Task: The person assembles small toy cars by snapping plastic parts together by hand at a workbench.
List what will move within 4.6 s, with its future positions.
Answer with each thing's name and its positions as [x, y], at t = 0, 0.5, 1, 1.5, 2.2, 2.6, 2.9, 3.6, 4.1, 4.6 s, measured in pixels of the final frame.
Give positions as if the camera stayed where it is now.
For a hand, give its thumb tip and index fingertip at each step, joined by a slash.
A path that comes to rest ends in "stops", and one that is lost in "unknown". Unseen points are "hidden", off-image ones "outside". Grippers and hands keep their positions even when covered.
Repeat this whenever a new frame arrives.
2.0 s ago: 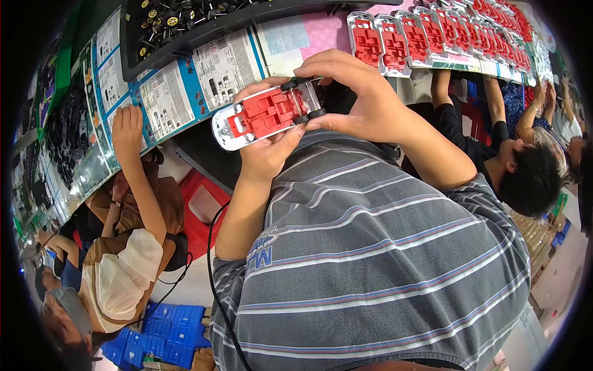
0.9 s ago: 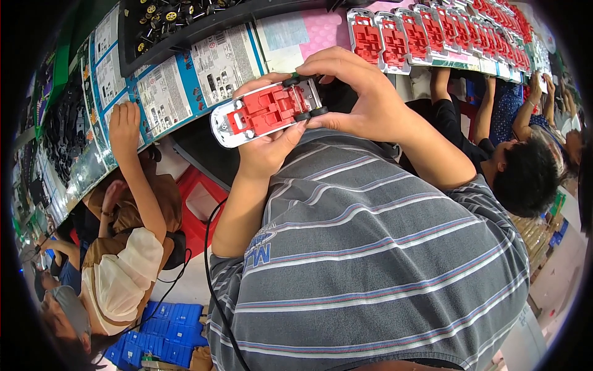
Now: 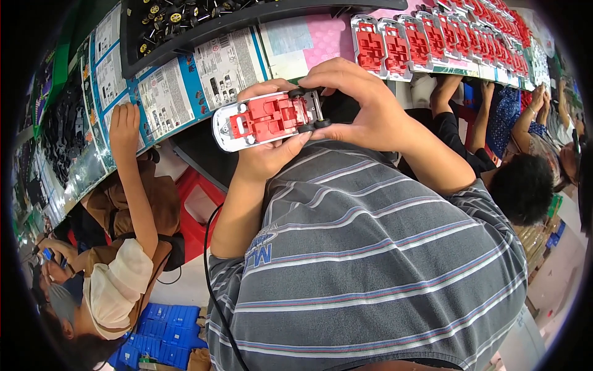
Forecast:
white toy car body with red interior: [267, 118] [273, 119] [277, 121] [276, 120] [274, 119] [275, 112] [275, 107] [274, 110] [271, 96] [265, 114]
axle with black wheels: [300, 110] [304, 113] [305, 114] [304, 113] [302, 112] [304, 107] [297, 104] [296, 106] [299, 93] [294, 105]
axle with black wheels: [315, 107] [320, 109] [321, 111] [322, 112] [319, 110] [330, 100] hidden hidden hidden hidden
axle with black wheels: hidden hidden hidden hidden hidden hidden hidden hidden [328, 71] [308, 99]
left hand: [306, 136]/[273, 88] [310, 140]/[275, 89] [312, 142]/[279, 91] [311, 139]/[276, 89] [310, 138]/[274, 89] [309, 135]/[275, 84] [302, 130]/[273, 84] [302, 129]/[273, 88] [306, 118]/[275, 75] [303, 131]/[268, 85]
right hand: [319, 137]/[303, 82] [322, 140]/[309, 83] [323, 141]/[310, 85] [322, 141]/[312, 86] [323, 139]/[309, 86] [330, 132]/[320, 78] outside outside [342, 93]/[342, 68] [324, 124]/[310, 85]

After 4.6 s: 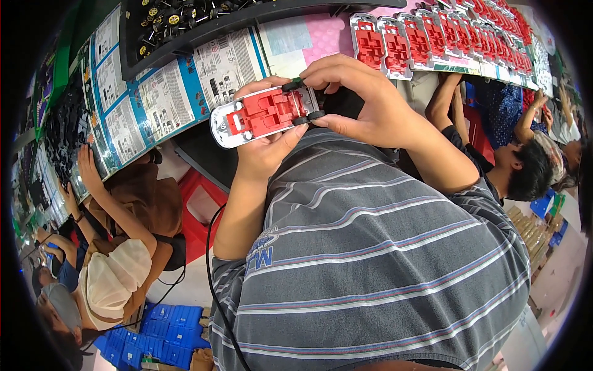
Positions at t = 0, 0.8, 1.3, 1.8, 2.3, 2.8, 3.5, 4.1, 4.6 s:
white toy car body with red interior: [263, 114] [265, 115] [272, 113] [263, 127] [178, 114] [125, 91] [71, 233] stops
white toy car body with red interior: [368, 44] [368, 44] [368, 44] [368, 44] [368, 44] [368, 44] [364, 47] [270, 92] [268, 91]
axle with black wheels: [294, 104] [297, 106] [263, 103] [234, 101] [211, 101] hidden hidden hidden hidden
axle with black wheels: [308, 98] [313, 102] [301, 101] [248, 121] [165, 114] hidden hidden hidden hidden
axle with black wheels: hidden hidden hidden hidden hidden hidden hidden outside [346, 5]
left hand: [303, 130]/[267, 85] [307, 133]/[269, 85] [310, 128]/[278, 81] [307, 131]/[285, 90] [180, 121]/[186, 88] [118, 95]/[124, 91] [295, 100]/[309, 101] [249, 86]/[274, 65] [251, 92]/[268, 65]
right hand: [324, 123]/[309, 84] [327, 125]/[313, 83] [314, 128]/[301, 78] [273, 142]/[245, 105] [350, 68]/[349, 47] [375, 56]/[378, 38] [356, 84]/[355, 64] outside [353, 23]/[359, 11]

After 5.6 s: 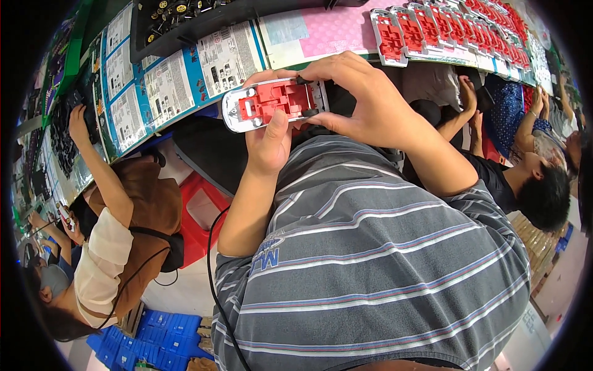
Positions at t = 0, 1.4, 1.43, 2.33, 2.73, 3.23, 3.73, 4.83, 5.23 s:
white toy car body with red interior: [275, 103] [284, 88] [284, 89] [272, 91] [289, 87] [262, 86] [271, 92] [266, 92] [254, 94]
axle with black wheels: [308, 96] [257, 80] [256, 81] [243, 85] [263, 77] [230, 84] [242, 89] [235, 90] [222, 95]
axle with black wheels: hidden hidden hidden hidden hidden [313, 58] [303, 92] hidden hidden
left hand: [280, 114]/[269, 69] [300, 98]/[300, 78] [301, 99]/[302, 80] [282, 95]/[281, 77] [297, 90]/[294, 73] [271, 91]/[266, 69] [283, 97]/[276, 71] [273, 98]/[269, 74] [257, 102]/[255, 78]
right hand: [320, 118]/[310, 78] [270, 111]/[262, 67] [271, 112]/[263, 67] outside outside [318, 77]/[326, 52] [309, 119]/[301, 72] outside outside

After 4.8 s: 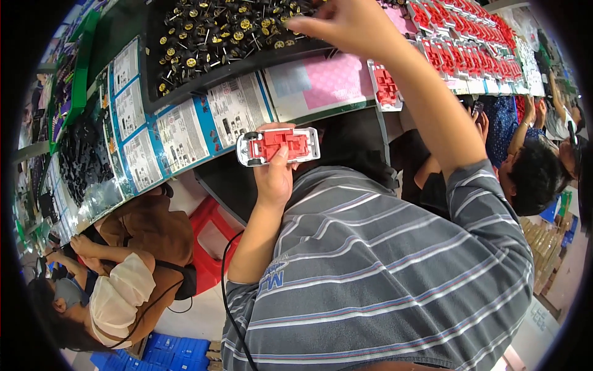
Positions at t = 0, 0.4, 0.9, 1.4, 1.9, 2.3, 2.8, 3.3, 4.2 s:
white toy car body with red interior: [278, 147] [268, 148] [281, 141] [273, 143] [277, 150] [273, 152] [267, 148] [180, 136] [123, 139]
white toy car body with red interior: [385, 85] [385, 85] [385, 85] [385, 85] [385, 85] [385, 85] [385, 85] [386, 80] [378, 95]
axle with black wheels: [252, 148] [241, 152] [254, 143] [245, 147] [250, 155] [246, 156] [239, 154] [157, 144] [123, 123]
axle with black wheels: hidden hidden [321, 3] [309, 124] [301, 147] [298, 149] [292, 143] [192, 134] [123, 153]
left hand: [282, 148]/[277, 123] [268, 151]/[264, 127] [283, 144]/[280, 120] [276, 145]/[269, 118] [285, 153]/[272, 124] [281, 154]/[270, 124] [273, 150]/[264, 120] [167, 140]/[164, 132] [192, 141]/[196, 137]
right hand: [289, 17]/outside [333, 2]/outside [325, 3]/outside [318, 146]/[309, 118] [309, 170]/[293, 126] [310, 173]/[292, 127] [326, 164]/[319, 129] [380, 97]/[389, 79] [378, 112]/[383, 93]

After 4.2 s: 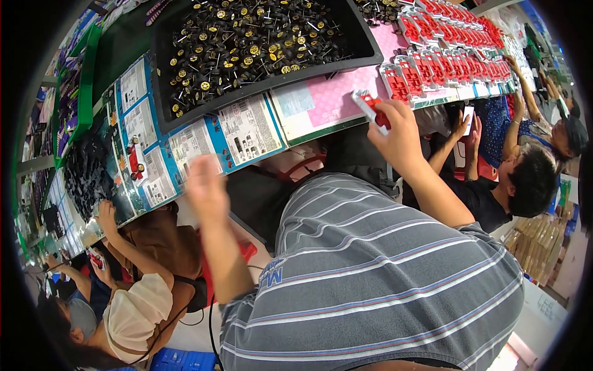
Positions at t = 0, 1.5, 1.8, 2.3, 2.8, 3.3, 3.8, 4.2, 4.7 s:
white toy car body with red interior: [372, 111] [289, 131] [284, 138] [284, 139] [283, 138] [285, 138] [289, 135] [282, 135] [284, 139]
left hand: [207, 161]/[209, 156] [284, 139]/[283, 117] [279, 145]/[277, 122] [277, 144]/[279, 122] [276, 144]/[277, 121] [277, 144]/[278, 121] [281, 140]/[282, 119] [278, 144]/[270, 119] [281, 150]/[272, 122]
right hand: [374, 127]/[377, 109] [315, 159]/[311, 122] [313, 164]/[306, 123] [322, 167]/[316, 129] [324, 143]/[328, 115] [320, 36]/[318, 25] [336, 31]/[342, 24] [323, 156]/[327, 124] [324, 167]/[324, 134]

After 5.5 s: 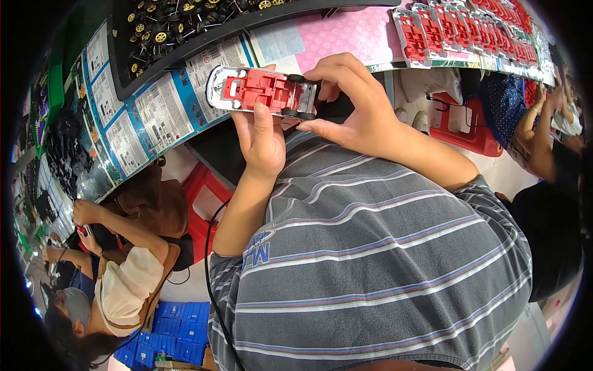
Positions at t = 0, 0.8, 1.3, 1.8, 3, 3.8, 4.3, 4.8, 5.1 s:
white toy car body with red interior: [260, 92] [263, 87] [269, 90] [271, 95] [263, 92] [265, 97] [264, 97] [275, 93] [251, 102]
axle with black wheels: [293, 96] [293, 90] [297, 97] [300, 101] [294, 97] [295, 102] [294, 101] [280, 109] [273, 114]
axle with black wheels: hidden hidden hidden hidden [310, 99] [310, 105] [311, 99] [257, 91] [226, 89]
left hand: [254, 106]/[246, 70] [255, 99]/[251, 68] [258, 102]/[253, 70] [263, 105]/[257, 73] [255, 106]/[251, 72] [258, 110]/[251, 76] [261, 109]/[252, 77] [284, 114]/[277, 85] [236, 108]/[241, 85]

